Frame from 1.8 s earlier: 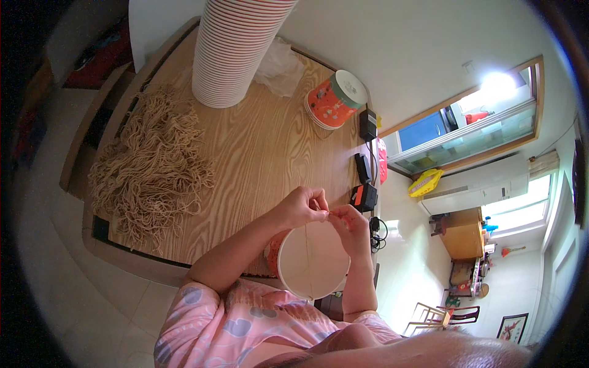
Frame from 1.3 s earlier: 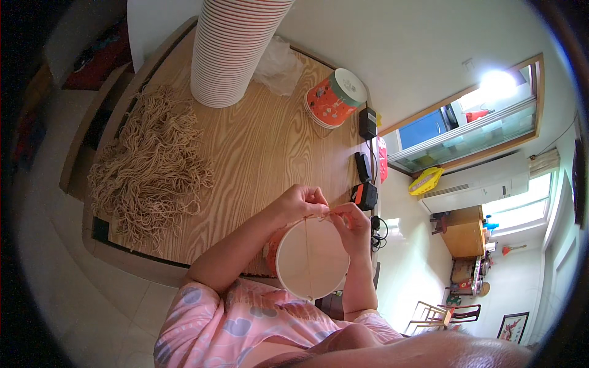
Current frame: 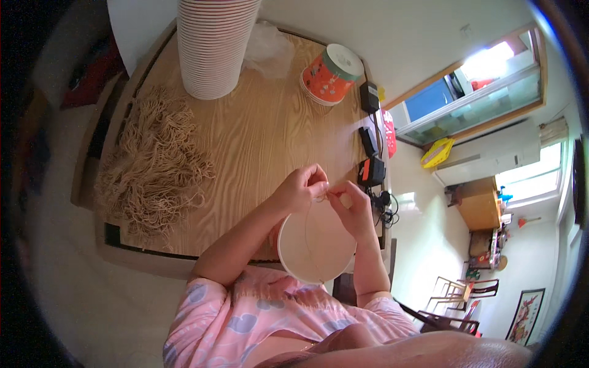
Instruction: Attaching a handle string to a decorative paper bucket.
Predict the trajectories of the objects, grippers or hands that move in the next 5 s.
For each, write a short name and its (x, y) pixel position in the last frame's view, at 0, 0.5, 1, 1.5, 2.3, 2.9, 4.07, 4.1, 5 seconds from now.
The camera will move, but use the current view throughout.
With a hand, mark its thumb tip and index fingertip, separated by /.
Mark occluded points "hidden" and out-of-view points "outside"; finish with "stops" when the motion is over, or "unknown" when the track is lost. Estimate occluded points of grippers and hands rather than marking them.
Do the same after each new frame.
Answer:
orange paper bucket with white interior: (315, 241) (308, 265) (309, 278) (313, 278) (309, 274) (311, 272) (307, 265) (308, 264) (306, 258)
tan twine handle string: (308, 211) (289, 237) (290, 248) (298, 243) (298, 231) (295, 237) (287, 236) (287, 235) (286, 230)
left hand: (327, 186)/(324, 185) (312, 209)/(311, 209) (299, 211)/(296, 209) (303, 200)/(300, 200) (304, 204)/(300, 202) (304, 201)/(301, 200) (308, 202)/(306, 201) (309, 202)/(307, 201) (312, 202)/(311, 203)
right hand: (331, 197)/(333, 193) (320, 221)/(321, 216) (318, 234)/(318, 226) (313, 231)/(315, 227) (315, 237)/(314, 229) (317, 239)/(313, 229) (318, 216)/(317, 212) (318, 215)/(316, 212) (314, 209)/(315, 203)

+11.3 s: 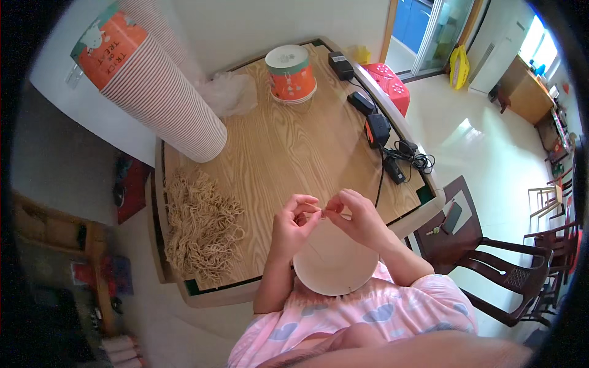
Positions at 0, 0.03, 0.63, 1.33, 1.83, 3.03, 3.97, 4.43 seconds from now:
tan twine handle string: (321, 214) (321, 214) (323, 215) (322, 217) (322, 216) (325, 232) (320, 233) (320, 233)
left hand: (319, 213)/(314, 201) (319, 213)/(314, 201) (321, 216)/(318, 209) (321, 214)/(321, 210) (318, 213)/(320, 211) (318, 211)/(318, 209) (316, 213)/(312, 210) (312, 212)/(311, 212)

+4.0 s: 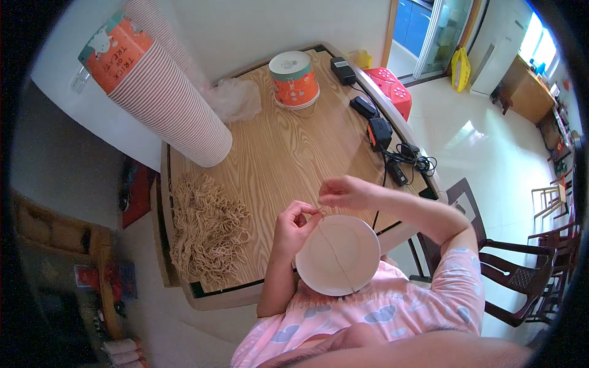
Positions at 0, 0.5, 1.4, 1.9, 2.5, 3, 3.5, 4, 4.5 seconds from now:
left hand: (320, 216)/(316, 213) (316, 214)/(315, 214) (317, 213)/(314, 204) (315, 211)/(310, 201) (319, 215)/(317, 214) (314, 212)/(312, 205) (315, 213)/(310, 205) (315, 212)/(313, 208) (317, 214)/(315, 210)

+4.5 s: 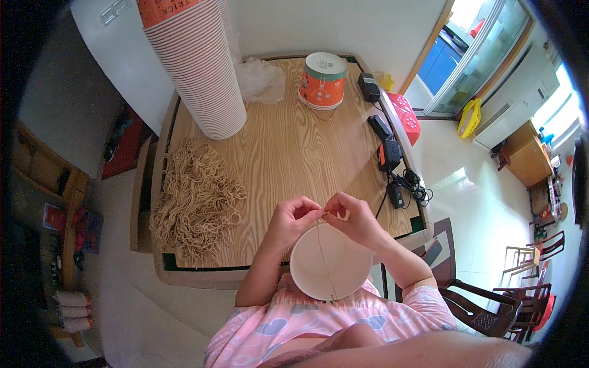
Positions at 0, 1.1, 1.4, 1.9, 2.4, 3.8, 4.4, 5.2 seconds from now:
orange paper bucket with white interior: (330, 261) (331, 261) (330, 261) (329, 261) (325, 263) (323, 258) (324, 255) (323, 251)
tan twine handle string: (318, 235) (318, 230) (318, 229) (317, 230) (310, 228) (314, 226) (311, 224) (311, 219)
left hand: (320, 213)/(318, 209) (316, 207)/(314, 207) (312, 201)/(314, 204) (311, 200)/(311, 202) (302, 193)/(304, 194) (312, 203)/(311, 203) (310, 206)/(309, 199) (310, 198)/(308, 185)
right hand: (325, 217)/(330, 212) (325, 213)/(327, 211) (325, 214)/(323, 211) (325, 215)/(324, 214) (321, 218)/(321, 216) (320, 206)/(318, 205) (320, 202)/(327, 198) (317, 200)/(319, 202)

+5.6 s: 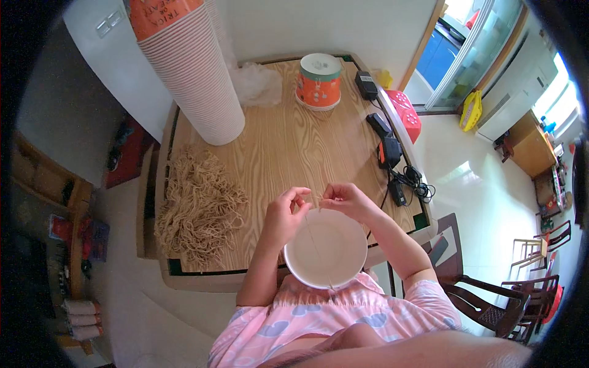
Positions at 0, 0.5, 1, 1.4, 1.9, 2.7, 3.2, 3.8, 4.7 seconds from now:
orange paper bucket with white interior: (325, 249) (325, 248) (323, 247) (323, 247) (324, 246) (319, 255) (327, 268) stops
tan twine handle string: (307, 219) (312, 211) (313, 211) (312, 211) (308, 210) (311, 213) (319, 234) (322, 240) (321, 250)
left hand: (307, 203)/(306, 193) (310, 190)/(308, 193) (310, 187)/(309, 190) (311, 187)/(310, 189) (304, 183)/(304, 186) (312, 206)/(309, 204) (312, 223)/(310, 220) (315, 233)/(311, 229) (316, 243)/(314, 237)
right hand: (320, 203)/(326, 205) (321, 192)/(318, 201) (316, 195)/(314, 199) (315, 196)/(312, 198) (314, 197)/(316, 198) (321, 214)/(321, 214) (328, 236)/(327, 232) (333, 241)/(332, 238) (331, 253)/(327, 245)

